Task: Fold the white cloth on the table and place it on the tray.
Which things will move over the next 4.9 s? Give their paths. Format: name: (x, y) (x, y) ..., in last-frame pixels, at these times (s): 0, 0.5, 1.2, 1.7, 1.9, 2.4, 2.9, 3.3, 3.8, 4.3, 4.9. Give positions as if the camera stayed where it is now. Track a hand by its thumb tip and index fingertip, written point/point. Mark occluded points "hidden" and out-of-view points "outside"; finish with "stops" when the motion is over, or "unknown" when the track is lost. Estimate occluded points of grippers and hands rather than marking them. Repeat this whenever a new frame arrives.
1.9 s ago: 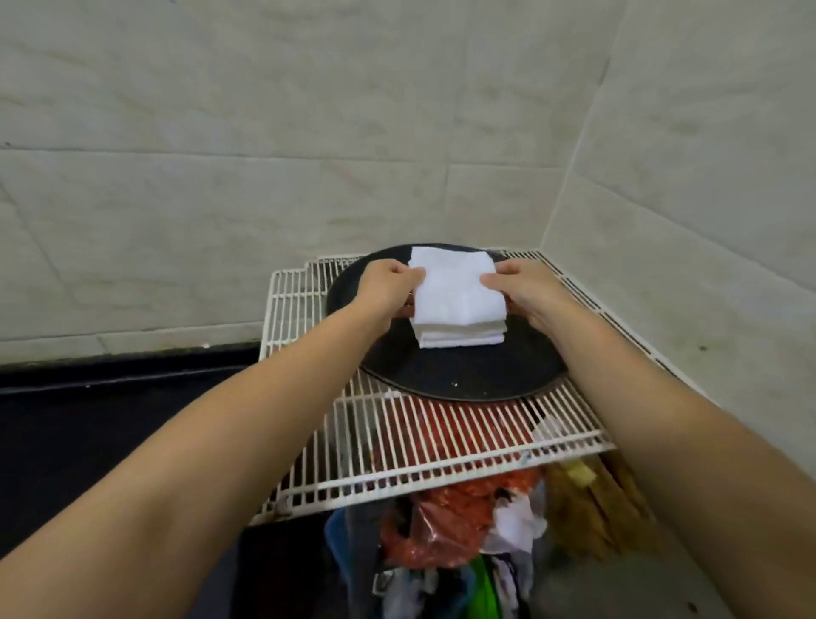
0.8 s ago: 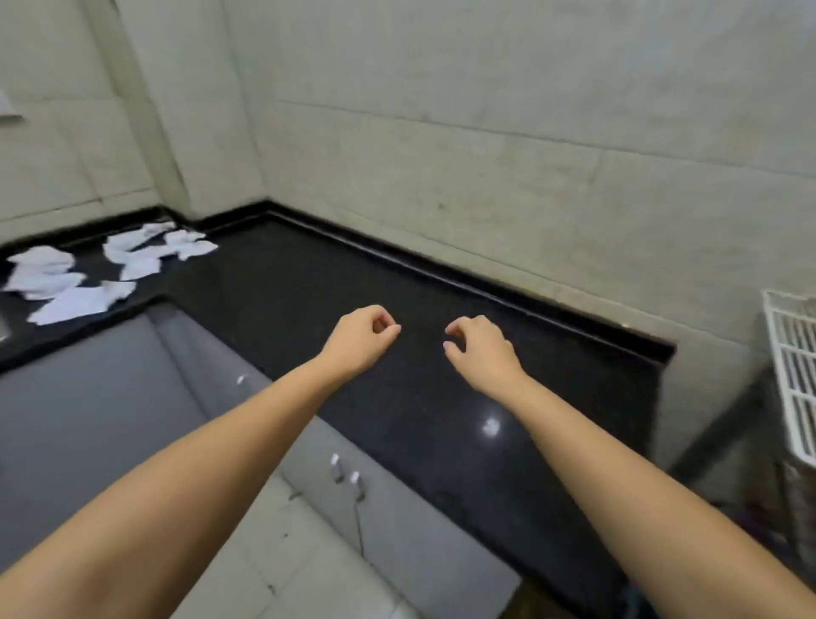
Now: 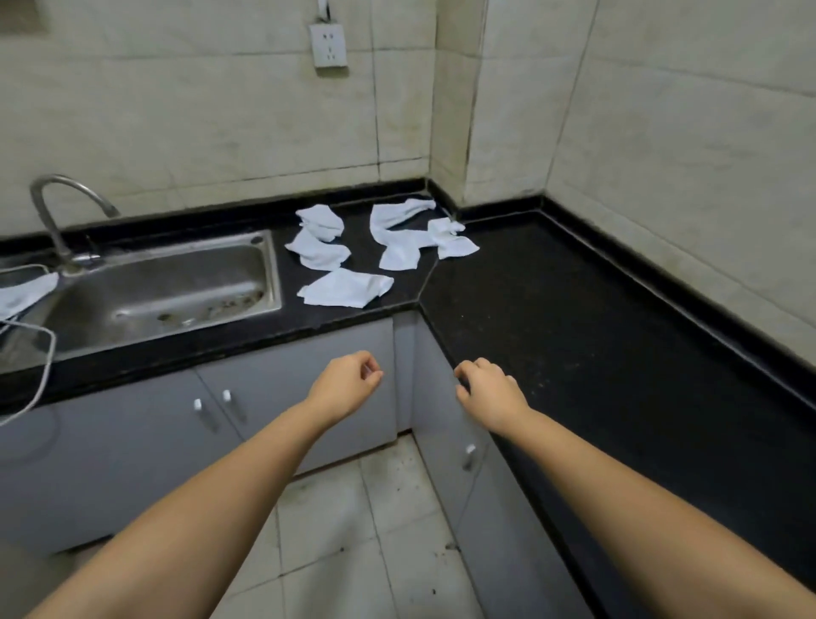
white cloth: (344, 288) (344, 283) (388, 248) (507, 237) (497, 297) (504, 306) (499, 309) (502, 293) (526, 220) (506, 294) (508, 307)
left hand: (379, 372)/(375, 375) (330, 301)/(336, 299) (372, 227)/(377, 226) (470, 235)/(472, 236) (462, 297)/(461, 296) (484, 276)/(480, 280) (467, 299)/(456, 297) (474, 282)/(471, 286) (507, 237)/(508, 236) (486, 295)/(488, 299) (497, 295)/(488, 291)
right hand: (457, 384)/(456, 370) (386, 293)/(385, 278) (443, 236)/(437, 242) (560, 252)/(552, 251) (544, 340)/(542, 346) (558, 324)/(555, 324) (485, 286)/(491, 278) (497, 266)/(497, 269) (547, 240)/(544, 238) (524, 311)/(523, 317) (531, 313)/(548, 317)

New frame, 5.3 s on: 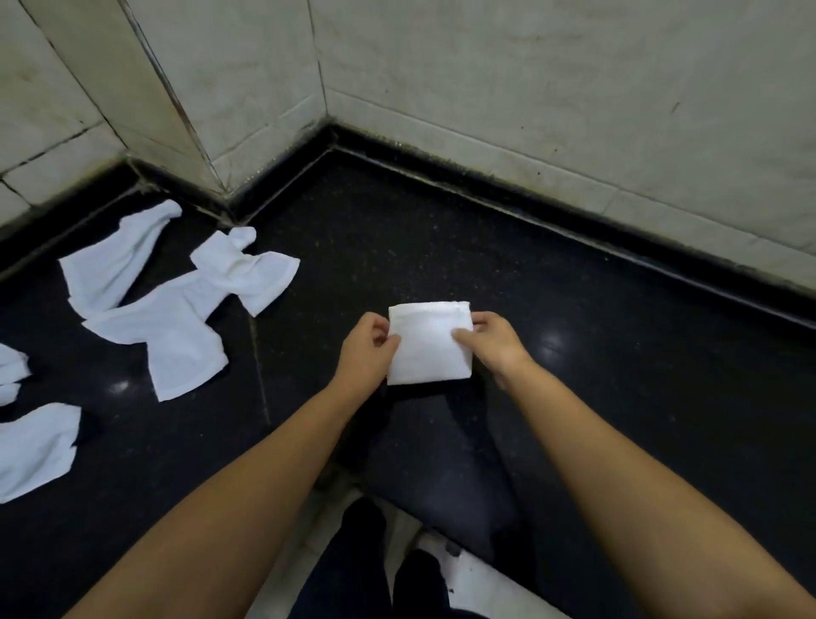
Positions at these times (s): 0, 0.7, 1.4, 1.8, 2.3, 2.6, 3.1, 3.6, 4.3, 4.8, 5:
white cloth: (430, 342) outside hidden hidden hidden hidden hidden hidden hidden hidden hidden
left hand: (396, 335)/(391, 328) outside unknown
right hand: (455, 332)/(459, 324) outside unknown

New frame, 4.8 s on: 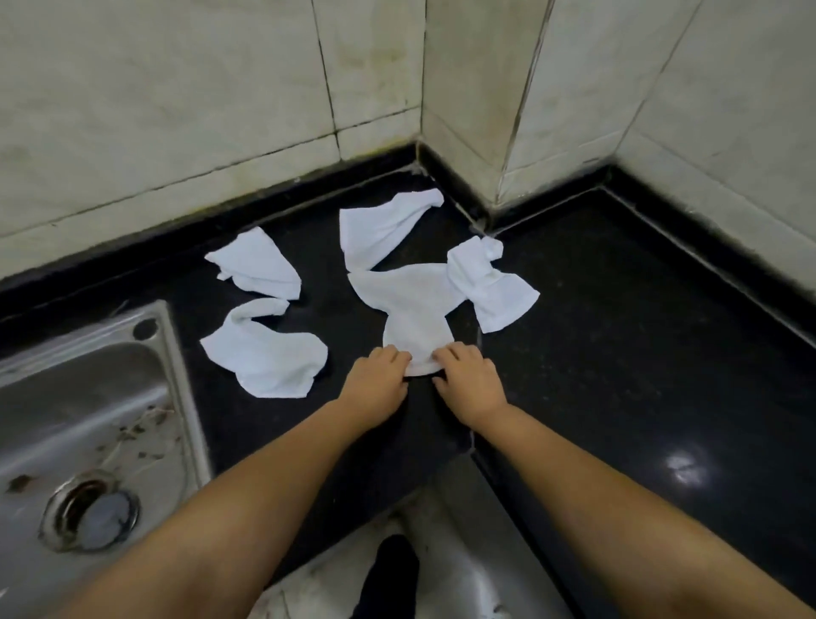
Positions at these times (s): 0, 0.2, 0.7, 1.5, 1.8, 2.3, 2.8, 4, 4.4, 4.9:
white cloth: (413, 310) (410, 306) (517, 308) (651, 489) (642, 464) (634, 460) (650, 436) (617, 432) (613, 431) (749, 522)
left hand: (405, 376)/(406, 355) (407, 361)/(407, 357) (508, 231)/(518, 237) (565, 462)/(574, 470) (595, 387)/(599, 394) (574, 434)/(549, 399) (592, 387)/(581, 391) (595, 382)/(584, 382) (588, 408)/(570, 399) (708, 488)/(695, 474)
right hand: (437, 372)/(434, 350) (438, 359)/(439, 352) (608, 286)/(597, 281) (742, 563)/(741, 581) (748, 485)/(736, 491) (617, 407)/(620, 378) (634, 369)/(632, 358) (659, 414)/(655, 418) (651, 428)/(658, 430) (815, 540)/(807, 526)

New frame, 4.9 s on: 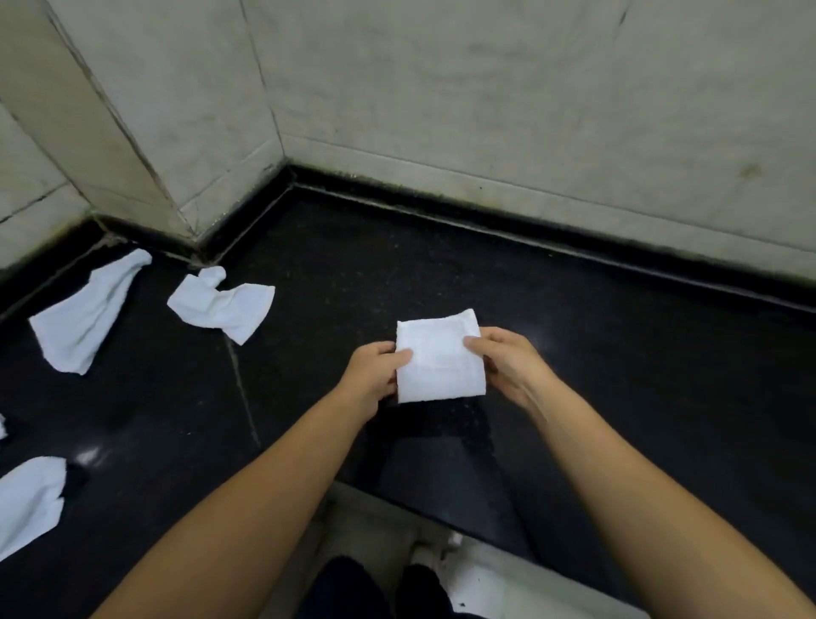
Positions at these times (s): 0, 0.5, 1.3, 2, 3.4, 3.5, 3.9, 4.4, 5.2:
white cloth: (440, 357) outside outside hidden hidden hidden hidden hidden hidden
left hand: (410, 353)/(408, 349) (680, 578)/(691, 581) outside unknown
right hand: (465, 343)/(459, 338) outside unknown

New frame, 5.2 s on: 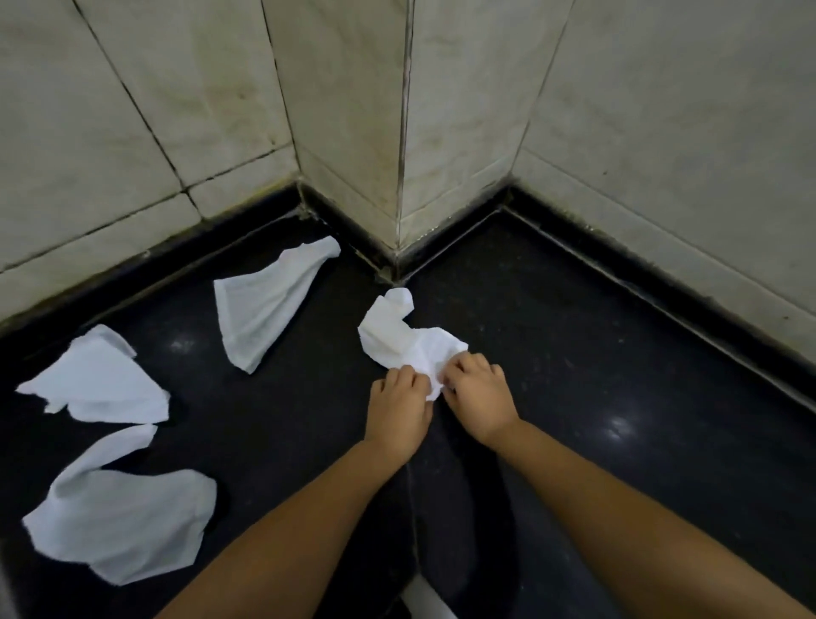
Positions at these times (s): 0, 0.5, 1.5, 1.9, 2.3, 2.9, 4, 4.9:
white cloth: (411, 343) (490, 413) (530, 555) (514, 498) (522, 501) (544, 402) (504, 471) outside
left hand: (433, 395)/(428, 380) (445, 384)/(458, 379) (462, 581)/(463, 589) (450, 461)/(441, 464) (455, 515)/(418, 483) (531, 391)/(533, 393) (478, 437)/(460, 424) outside
right hand: (446, 382)/(442, 374) (520, 398)/(509, 386) (612, 607)/outside (579, 462)/(572, 456) (446, 465)/(441, 434) (611, 384)/(618, 387) (547, 450)/(561, 441) outside

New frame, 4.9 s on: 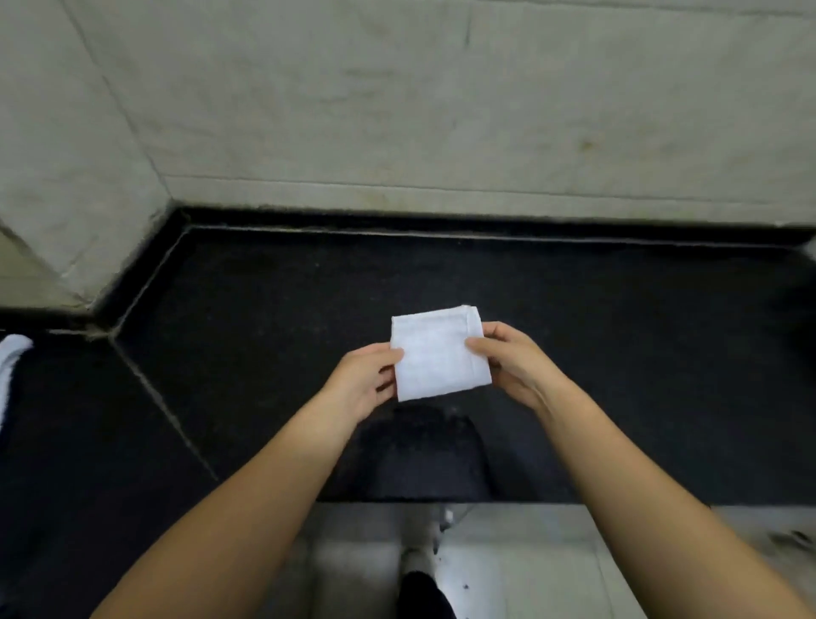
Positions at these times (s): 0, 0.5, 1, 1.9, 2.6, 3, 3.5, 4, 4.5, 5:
white cloth: (440, 354) (747, 542) outside outside outside outside hidden hidden hidden hidden
left hand: (404, 357)/(407, 347) (758, 535)/(776, 529) outside outside outside outside outside outside outside outside
right hand: (468, 346)/(464, 338) outside outside outside outside outside outside/(805, 553) outside/(364, 614) outside outside

